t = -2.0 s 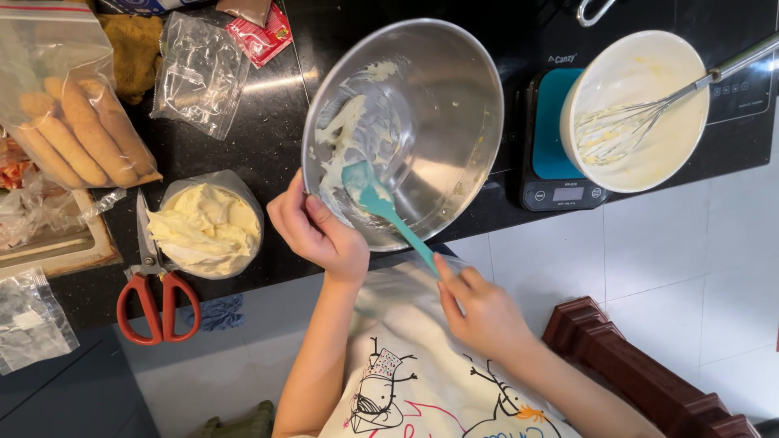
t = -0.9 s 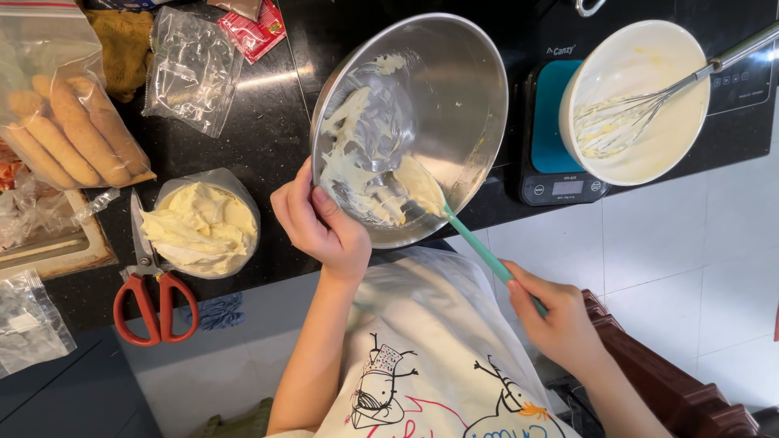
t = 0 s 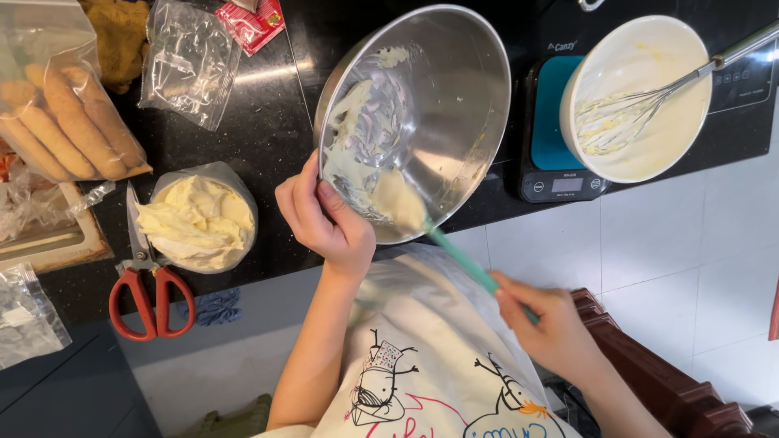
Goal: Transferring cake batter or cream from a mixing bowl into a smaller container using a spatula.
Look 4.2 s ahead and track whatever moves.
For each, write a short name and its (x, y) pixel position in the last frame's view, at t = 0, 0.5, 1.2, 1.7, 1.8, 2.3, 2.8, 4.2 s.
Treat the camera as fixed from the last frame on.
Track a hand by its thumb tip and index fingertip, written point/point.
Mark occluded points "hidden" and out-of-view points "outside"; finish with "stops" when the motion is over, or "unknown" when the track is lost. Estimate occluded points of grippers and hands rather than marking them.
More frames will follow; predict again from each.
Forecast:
stainless steel mixing bowl: (413, 123) (418, 125) (431, 142) (428, 155) (425, 167) (423, 203) (428, 199) (434, 150)
teal silicone spatula: (443, 241) (486, 148) (426, 140) (464, 184) (467, 177) (468, 135) (526, 121) (487, 148)
left hand: (322, 181)/(314, 155) (319, 169)/(307, 141) (323, 170)/(325, 126) (320, 150)/(328, 106) (328, 141)/(340, 95) (371, 161)/(391, 105) (364, 164)/(387, 107) (322, 161)/(328, 135)
right hand: (500, 294)/(486, 270) (531, 210)/(527, 183) (484, 180)/(472, 152) (552, 211)/(505, 181) (581, 196)/(511, 168) (546, 131)/(511, 103) (630, 128)/(582, 109) (543, 191)/(543, 173)

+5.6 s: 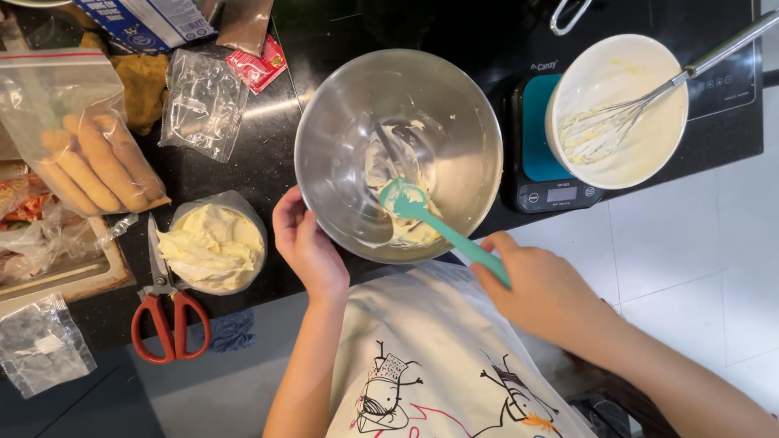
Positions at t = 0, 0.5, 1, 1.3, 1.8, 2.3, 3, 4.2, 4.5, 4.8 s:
stainless steel mixing bowl: (398, 156) (414, 155) (418, 147) (411, 152) (395, 151) (404, 160) (401, 157) (407, 164) (411, 168) (414, 173)
teal silicone spatula: (443, 230) (424, 217) (412, 261) (418, 259) (394, 237) (430, 235) (421, 192) (410, 191) (443, 113) (470, 148)
left hand: (310, 206)/(302, 190) (304, 128)/(306, 144) (338, 175)/(329, 203) (323, 176)/(317, 205) (319, 210)/(322, 227) (326, 219)/(328, 230) (317, 216)/(319, 222) (332, 198)/(330, 194) (337, 193)/(336, 173) (338, 201)/(338, 193)
right hand: (470, 270)/(484, 252) (462, 260)/(447, 225) (464, 348)/(447, 287) (471, 333)/(452, 274) (442, 314)/(427, 256) (471, 310)/(461, 253) (454, 249)/(447, 215) (507, 219)/(460, 188) (526, 127)/(477, 98) (528, 174)/(523, 168)

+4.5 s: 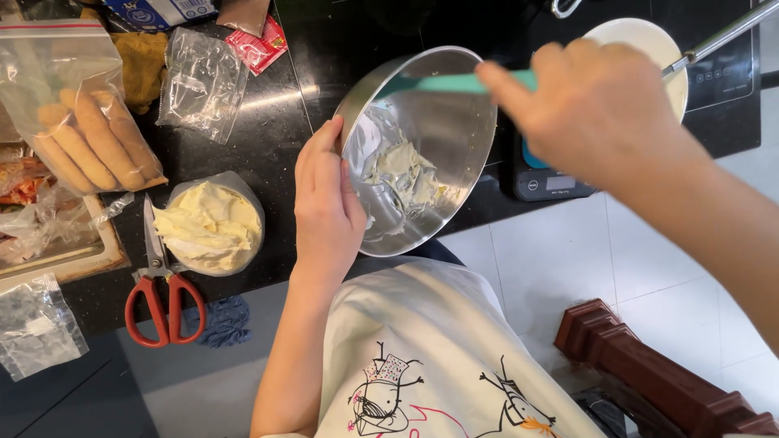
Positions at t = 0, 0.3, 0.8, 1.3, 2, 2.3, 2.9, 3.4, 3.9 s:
stainless steel mixing bowl: (414, 151) (417, 156) (414, 162) (402, 142) (407, 94) (442, 87) stops
teal silicone spatula: (453, 84) (474, 131) (438, 216) (402, 247) (414, 206) (324, 218) (289, 228) (279, 229) (306, 241)
left hand: (342, 163)/(342, 142) (343, 171)/(344, 163) (347, 182)/(347, 198) (325, 201)/(334, 203) (304, 198)/(308, 181) (235, 314)/(236, 306) (198, 271)/(218, 255) (186, 272)/(216, 252) (186, 271)/(218, 252)
right hand: (536, 100)/(488, 69) (532, 158)/(526, 152) (480, 246)/(477, 238) (452, 275)/(440, 291) (474, 261)/(455, 273) (373, 268)/(357, 267) (316, 278)/(311, 257) (316, 281)/(310, 260) (342, 283)/(337, 264)

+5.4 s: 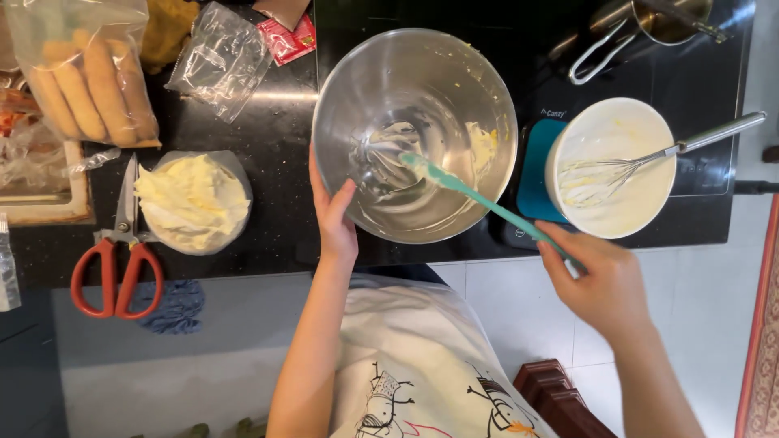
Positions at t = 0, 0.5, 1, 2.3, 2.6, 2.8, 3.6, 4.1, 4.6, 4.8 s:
stainless steel mixing bowl: (414, 135) (412, 165) (422, 169) (404, 162) (410, 167) (413, 174) (412, 182) (400, 177) (415, 172) (417, 172)
teal silicone spatula: (480, 200) (498, 154) (467, 221) (420, 221) (413, 200) (416, 180) (409, 189) (480, 179) (444, 187) (425, 191)
left hand: (349, 180)/(318, 139) (341, 184)/(338, 114) (367, 188)/(395, 133) (335, 202)/(343, 144) (336, 206)/(345, 145) (333, 207)/(340, 147) (335, 178)/(358, 120) (322, 175)/(332, 108) (343, 182)/(359, 119) (344, 185)/(361, 120)
right hand: (543, 243)/(543, 219) (574, 204)/(551, 168) (515, 273)/(508, 250) (468, 260)/(456, 254) (459, 242)/(446, 234) (464, 222)/(454, 212) (473, 198)/(454, 177) (550, 213)/(540, 196) (496, 216)/(493, 199) (482, 221)/(475, 206)

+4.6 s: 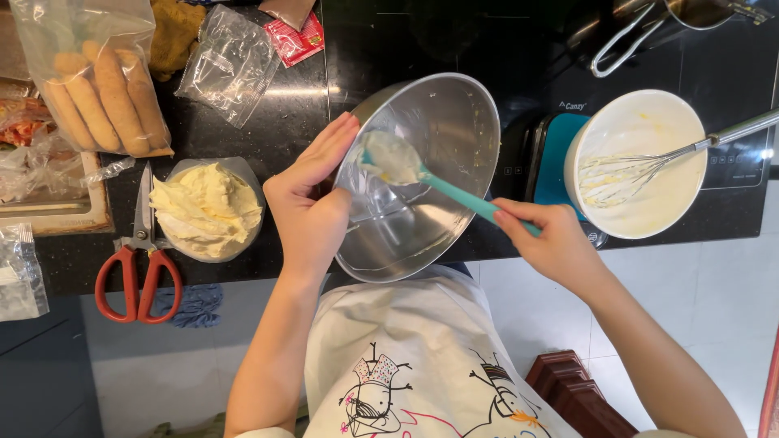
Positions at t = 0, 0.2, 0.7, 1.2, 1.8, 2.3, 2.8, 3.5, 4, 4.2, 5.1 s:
stainless steel mixing bowl: (414, 176) (417, 176) (414, 176) (414, 181) (411, 167) (430, 155) (422, 150) (408, 126) (454, 137) stops
teal silicone spatula: (446, 189) (427, 193) (453, 193) (436, 172) (447, 218) (507, 176) (417, 239) (452, 202) (426, 230) (375, 251) (328, 278)
small plastic container of cream: (209, 209) (209, 209) (209, 209) (209, 209) (209, 209) (209, 209) (209, 209) (209, 209) (209, 209) (209, 209) (182, 214)
left hand: (340, 188)/(354, 126) (341, 192)/(356, 127) (337, 201)/(350, 137) (336, 192)/(354, 129) (333, 157)/(352, 88) (351, 175)/(364, 111) (362, 197)/(366, 141) (349, 196)/(305, 145) (238, 303)/(240, 285) (175, 245)/(169, 216) (194, 250)/(204, 245)
right hand: (499, 219)/(496, 201) (485, 224)/(478, 208) (499, 233)/(492, 223) (480, 210)/(480, 191) (521, 219)/(509, 205) (558, 218)/(557, 202) (450, 283)/(450, 270) (484, 266)/(465, 269) (426, 300)/(422, 287) (375, 315)/(367, 315) (314, 331)/(314, 321)

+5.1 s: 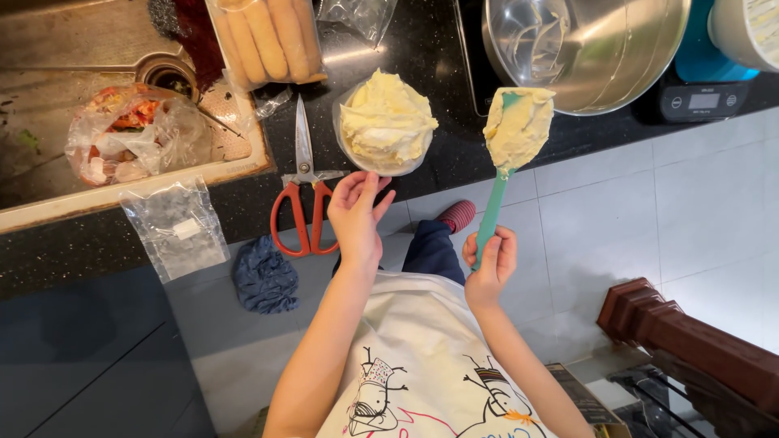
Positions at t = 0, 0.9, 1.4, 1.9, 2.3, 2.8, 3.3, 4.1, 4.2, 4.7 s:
teal silicone spatula: (499, 185) (487, 184) (488, 189) (453, 169) (420, 180) (416, 182) (419, 192) (455, 215) (477, 217) (453, 198)
left hand: (371, 176)/(373, 175) (371, 176)/(373, 175) (380, 180)/(377, 177) (382, 180)/(376, 177) (381, 182)/(376, 178) (379, 182)/(375, 179) (378, 181)/(374, 180) (379, 179)/(375, 178) (379, 180)/(375, 178) (396, 184)/(389, 184)
right hand: (496, 238)/(486, 234) (483, 236)/(473, 231) (484, 240)/(474, 236) (452, 227)/(451, 212) (428, 223)/(435, 211) (423, 218)/(432, 214) (425, 223)/(434, 218) (464, 255)/(472, 248) (473, 259)/(480, 249) (443, 243)/(452, 230)

